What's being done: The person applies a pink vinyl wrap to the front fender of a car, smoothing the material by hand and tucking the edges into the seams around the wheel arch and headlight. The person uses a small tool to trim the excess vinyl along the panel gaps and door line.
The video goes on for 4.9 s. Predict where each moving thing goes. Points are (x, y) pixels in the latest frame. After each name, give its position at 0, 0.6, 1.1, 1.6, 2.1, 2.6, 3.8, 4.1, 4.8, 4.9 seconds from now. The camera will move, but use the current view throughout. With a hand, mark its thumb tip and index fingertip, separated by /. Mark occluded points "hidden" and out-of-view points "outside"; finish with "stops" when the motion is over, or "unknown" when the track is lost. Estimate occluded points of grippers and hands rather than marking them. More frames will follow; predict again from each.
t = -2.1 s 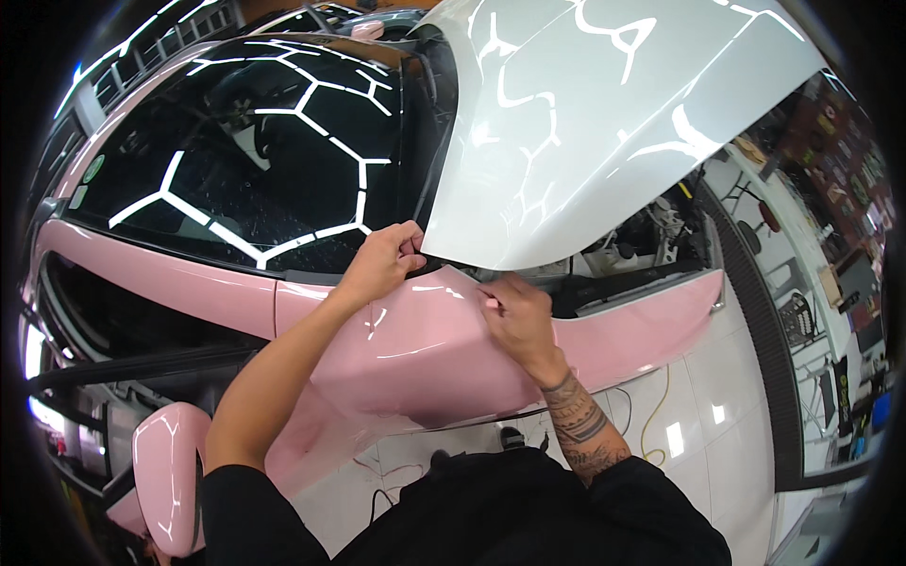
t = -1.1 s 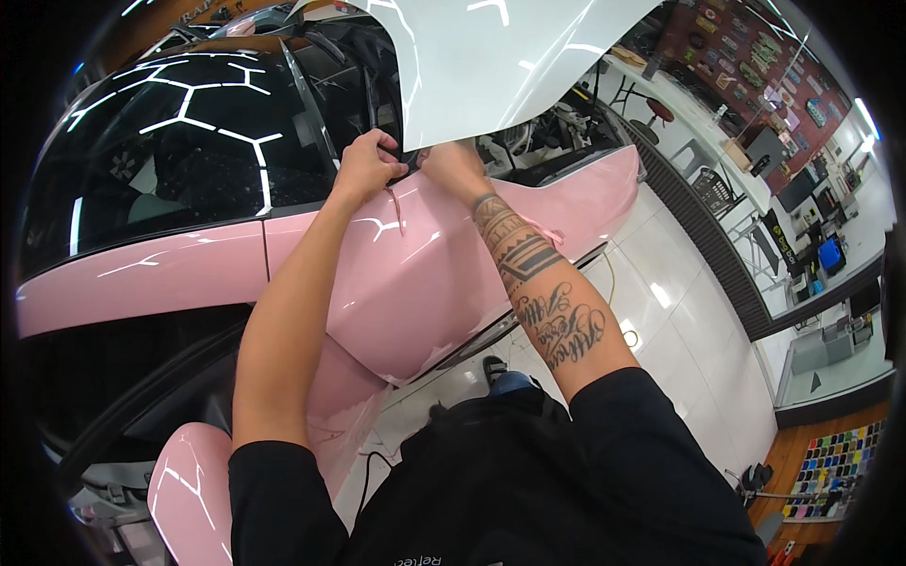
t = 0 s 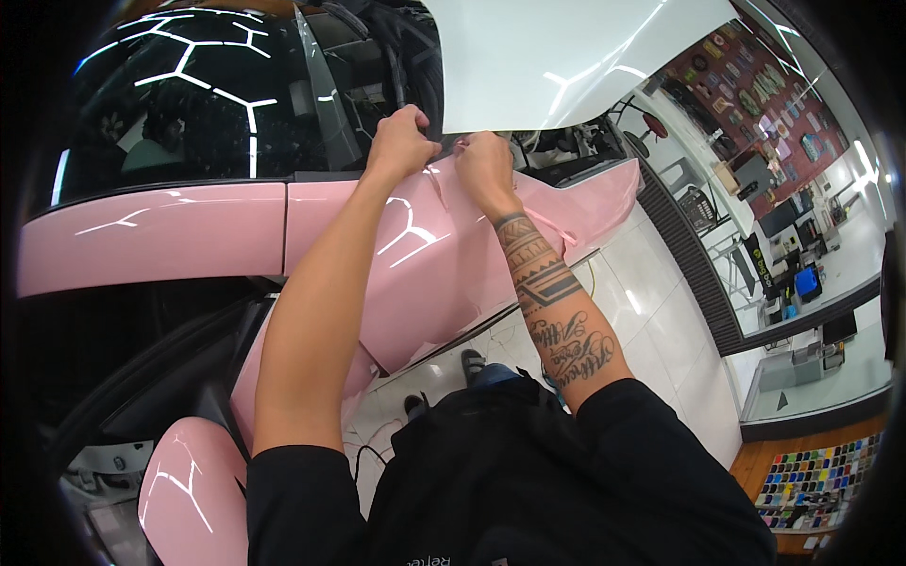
long pink vinyl offcut: (559, 233) (547, 223) (544, 232) hidden hidden hidden (550, 217) (550, 213) (556, 117) (610, 152)
left hand: (437, 149)/(425, 127) (446, 152)/(430, 127) (436, 155)/(420, 133) (473, 145)/(454, 125) (469, 155)/(444, 132) (445, 148)/(431, 122) (444, 149)/(429, 122) (445, 147)/(432, 125) (422, 135)/(441, 129) (422, 128)/(444, 125)
right hand: (464, 146)/(464, 151) (466, 146)/(468, 153) (458, 143)/(458, 151) (498, 143)/(484, 141) (494, 151)/(477, 142) (473, 156)/(469, 149) (477, 153)/(468, 148) (476, 153)/(467, 146) outside (621, 18)/(594, 10)

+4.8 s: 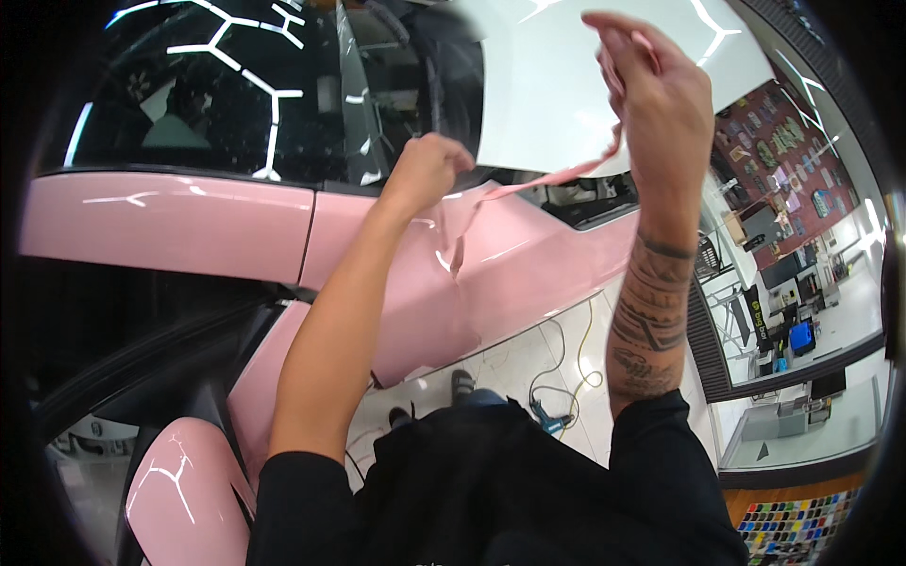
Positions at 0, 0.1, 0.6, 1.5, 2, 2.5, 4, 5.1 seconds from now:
long pink vinyl offcut: (583, 168) (636, 210) (485, 308) outside outside outside hidden hidden
thin curly pink vinyl strip: hidden hidden hidden hidden (364, 441) (364, 441) (364, 441) outside
left hand: (447, 162)/(466, 158) (448, 156)/(469, 155) (484, 336)/(502, 333) outside outside outside outside outside
right hand: (610, 38)/(589, 35) (667, 87)/(641, 72) (468, 287)/(466, 300) outside outside outside (472, 501)/(472, 495) outside

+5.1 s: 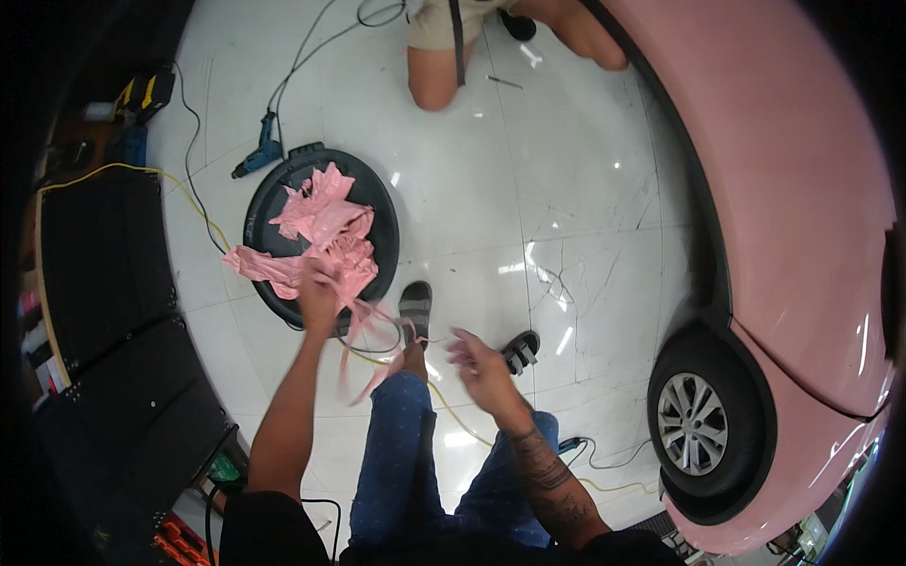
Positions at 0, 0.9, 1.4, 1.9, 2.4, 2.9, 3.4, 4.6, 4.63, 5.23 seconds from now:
left hand: (329, 286)/(324, 283) (385, 267)/(385, 270) (834, 370)/(828, 364) unknown
right hand: (453, 374)/(447, 335) (569, 478)/(564, 474) (743, 460)/(742, 448) (814, 491)/(817, 486) (848, 459)/(852, 457) stops

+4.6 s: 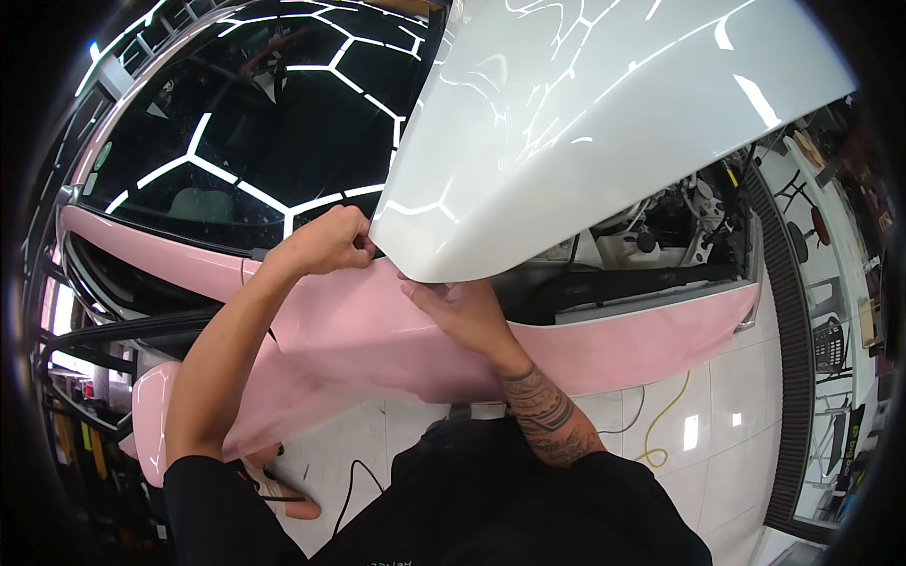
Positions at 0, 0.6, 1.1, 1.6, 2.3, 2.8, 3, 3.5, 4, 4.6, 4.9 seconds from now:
left hand: (362, 258)/(357, 255) (358, 259)/(359, 258) (360, 261)/(359, 256) (367, 253)/(376, 218) (369, 262)/(397, 195) (357, 258)/(362, 252) (369, 261)/(371, 255) (365, 259)/(357, 257) (363, 262)/(360, 258) stops
right hand: (408, 288)/(407, 262) (406, 285)/(408, 274) (407, 289)/(411, 271) (406, 286)/(411, 273) (408, 284)/(411, 268) (407, 285)/(414, 268) (409, 289)/(415, 266) (411, 291)/(413, 271) (413, 293)/(414, 278) stops

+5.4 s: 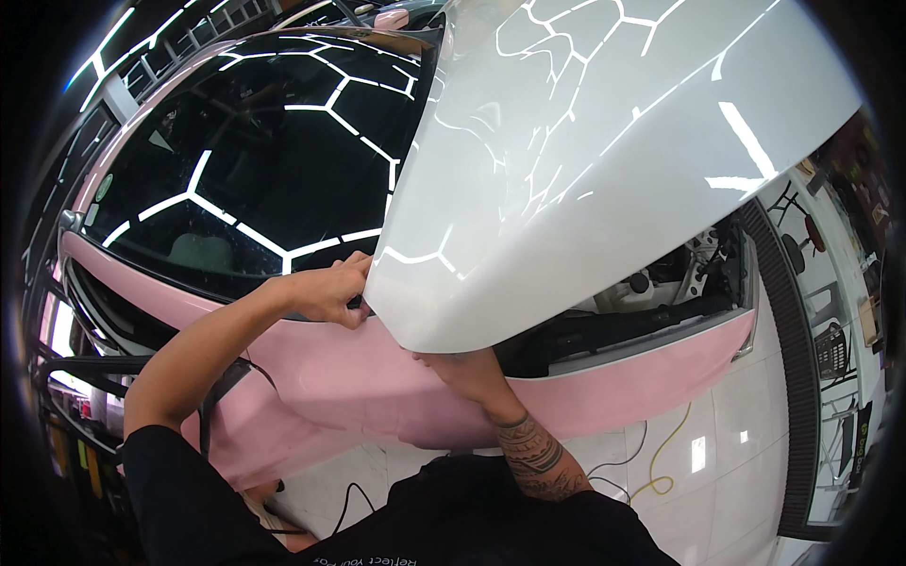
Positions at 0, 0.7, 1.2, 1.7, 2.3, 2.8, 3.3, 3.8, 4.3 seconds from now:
left hand: (352, 322)/(376, 298) (358, 317)/(355, 308) (360, 320)/(356, 315) (362, 319)/(352, 314) (355, 318)/(349, 318) (361, 311)/(349, 318) (359, 312)/(351, 311) (354, 312)/(348, 310) (328, 277)/(314, 300)

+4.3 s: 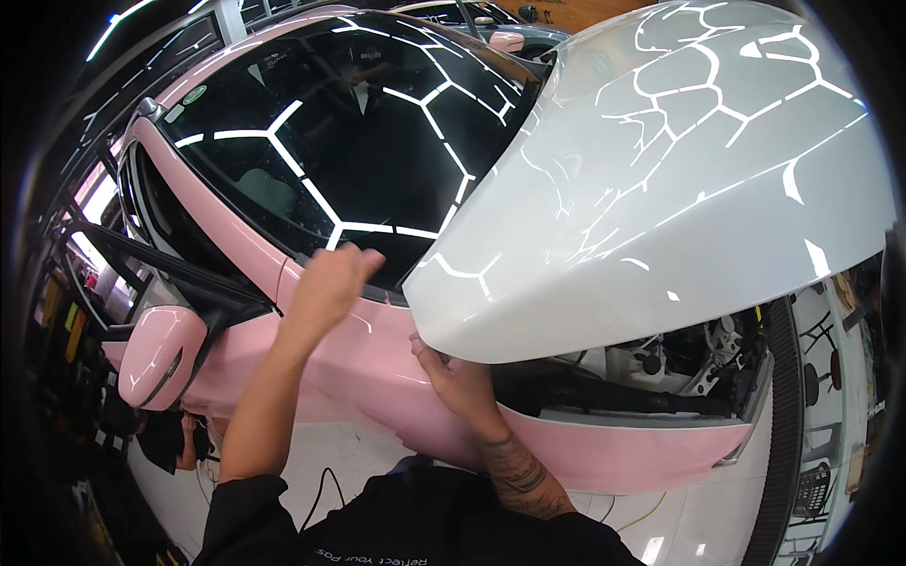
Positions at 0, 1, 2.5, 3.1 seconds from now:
small pink vinyl sliver: hidden (358, 286) (366, 249) (405, 318)
left hand: (377, 258)/(356, 274) (352, 263)/(340, 278) (348, 290)/(349, 288) (357, 303)/(351, 304)
right hand: (418, 347)/(418, 340) (375, 339)/(381, 327) (366, 270)/(368, 262) (405, 330)/(403, 314)

